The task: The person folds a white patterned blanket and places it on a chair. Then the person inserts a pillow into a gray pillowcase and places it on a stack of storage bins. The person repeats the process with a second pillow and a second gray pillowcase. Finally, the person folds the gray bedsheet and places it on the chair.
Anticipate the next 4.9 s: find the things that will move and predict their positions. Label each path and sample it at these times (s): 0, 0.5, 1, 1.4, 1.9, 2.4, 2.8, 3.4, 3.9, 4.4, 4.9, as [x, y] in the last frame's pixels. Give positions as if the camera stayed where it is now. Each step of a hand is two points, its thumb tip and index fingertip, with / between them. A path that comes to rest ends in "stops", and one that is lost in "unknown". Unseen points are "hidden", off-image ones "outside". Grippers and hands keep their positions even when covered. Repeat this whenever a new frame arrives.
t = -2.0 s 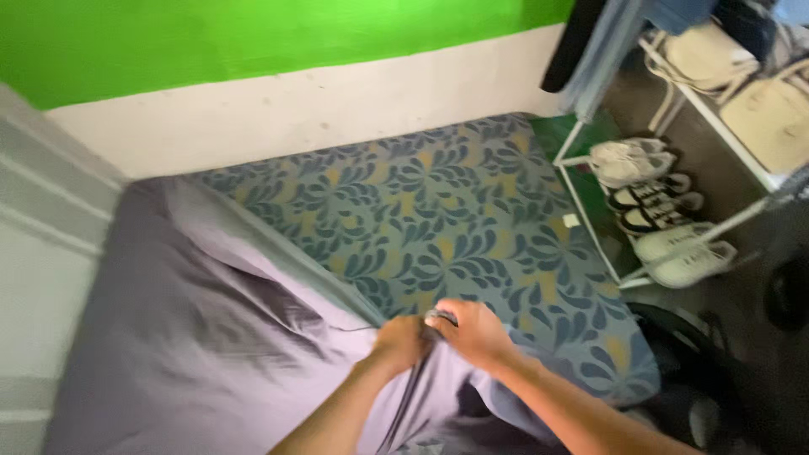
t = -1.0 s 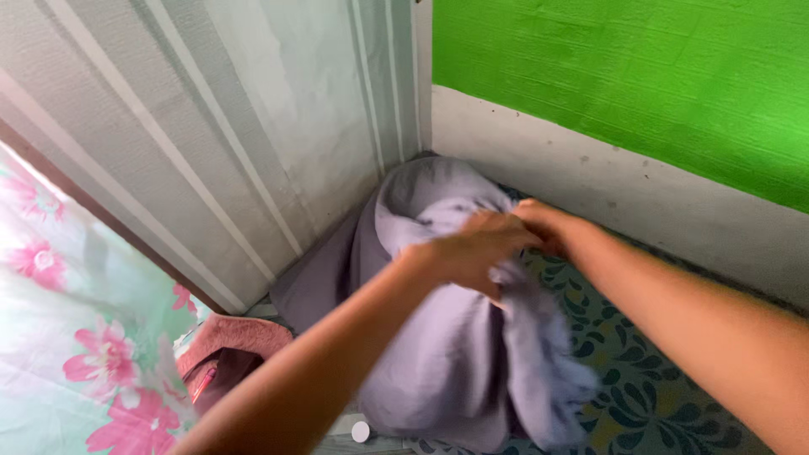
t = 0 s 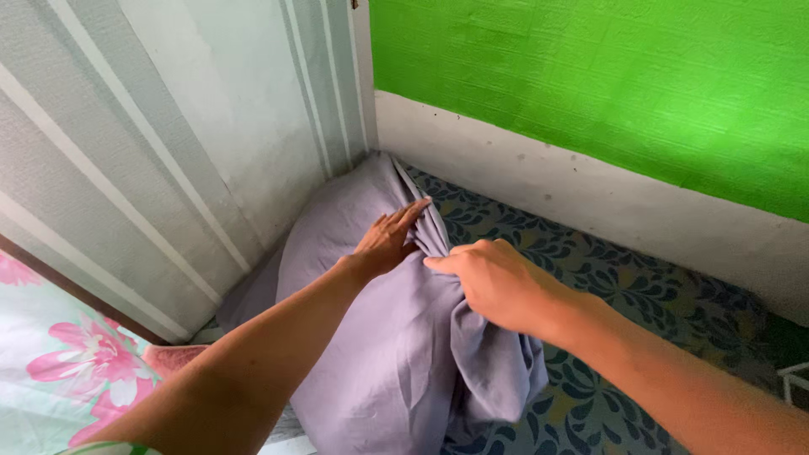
gray bedsheet: [386, 316] [393, 330] [351, 273] [349, 253] [393, 233] [374, 178] [368, 185] [364, 201] [316, 199] [287, 321] [331, 267]
left hand: [419, 245]/[429, 205] [382, 218]/[395, 201] [423, 244]/[432, 218] [401, 240]/[406, 216] [323, 156]/[331, 107] [367, 106]/[375, 106] [326, 90]/[332, 83] [372, 120]/[381, 99] [268, 145]/[283, 117] [218, 301]/[199, 262] [259, 259]/[259, 251]
right hand: [475, 276]/[431, 261] [455, 280]/[430, 229] [415, 198]/[376, 179] [398, 166]/[379, 177] [393, 115]/[381, 121] [387, 58]/[367, 69] [404, 105]/[363, 100] [345, 116]/[333, 117] [129, 71]/[129, 64] [246, 175]/[244, 182] [346, 125]/[339, 113]

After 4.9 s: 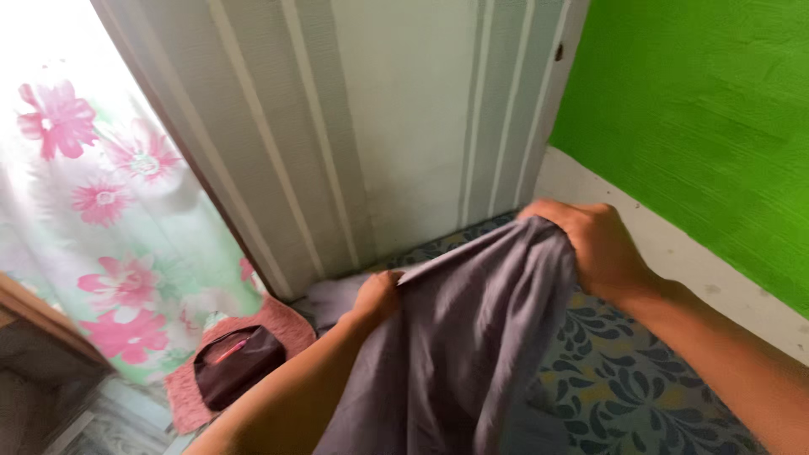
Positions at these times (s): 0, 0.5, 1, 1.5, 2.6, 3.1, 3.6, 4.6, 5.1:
gray bedsheet: [449, 341] [429, 364] [405, 325] [428, 315] outside outside outside outside hidden
left hand: [401, 288]/[404, 280] [407, 269]/[406, 271] [409, 152]/[409, 149] [326, 334]/[287, 321] outside unknown
right hand: [523, 242]/[523, 227] [497, 323]/[469, 239] [406, 268]/[405, 254] [390, 184]/[386, 192] [238, 333]/[256, 302] outside unknown

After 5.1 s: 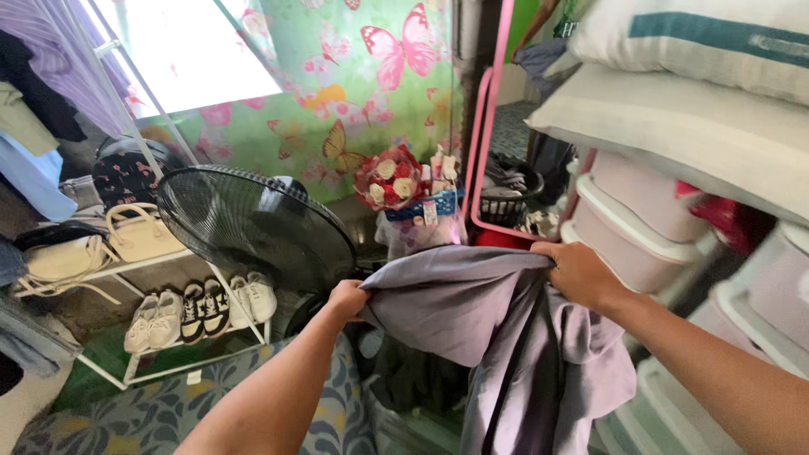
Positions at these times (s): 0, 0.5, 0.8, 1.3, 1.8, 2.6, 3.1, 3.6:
gray bedsheet: [512, 335] [462, 268] [436, 245] [419, 207] [411, 135] [428, 226] [440, 221] [432, 255]
left hand: [370, 292]/[372, 289] [327, 229]/[332, 226] [307, 217]/[315, 178] [309, 203]/[311, 167] [304, 138]/[301, 96] [352, 239]/[354, 218] [388, 275]/[386, 248] [406, 288]/[395, 256]
right hand: [551, 269]/[531, 250] [487, 194]/[473, 182] [457, 174]/[445, 160] [427, 134]/[415, 117] [408, 33]/[400, 22] [449, 178]/[440, 172] [471, 185]/[468, 176] [458, 253]/[447, 216]

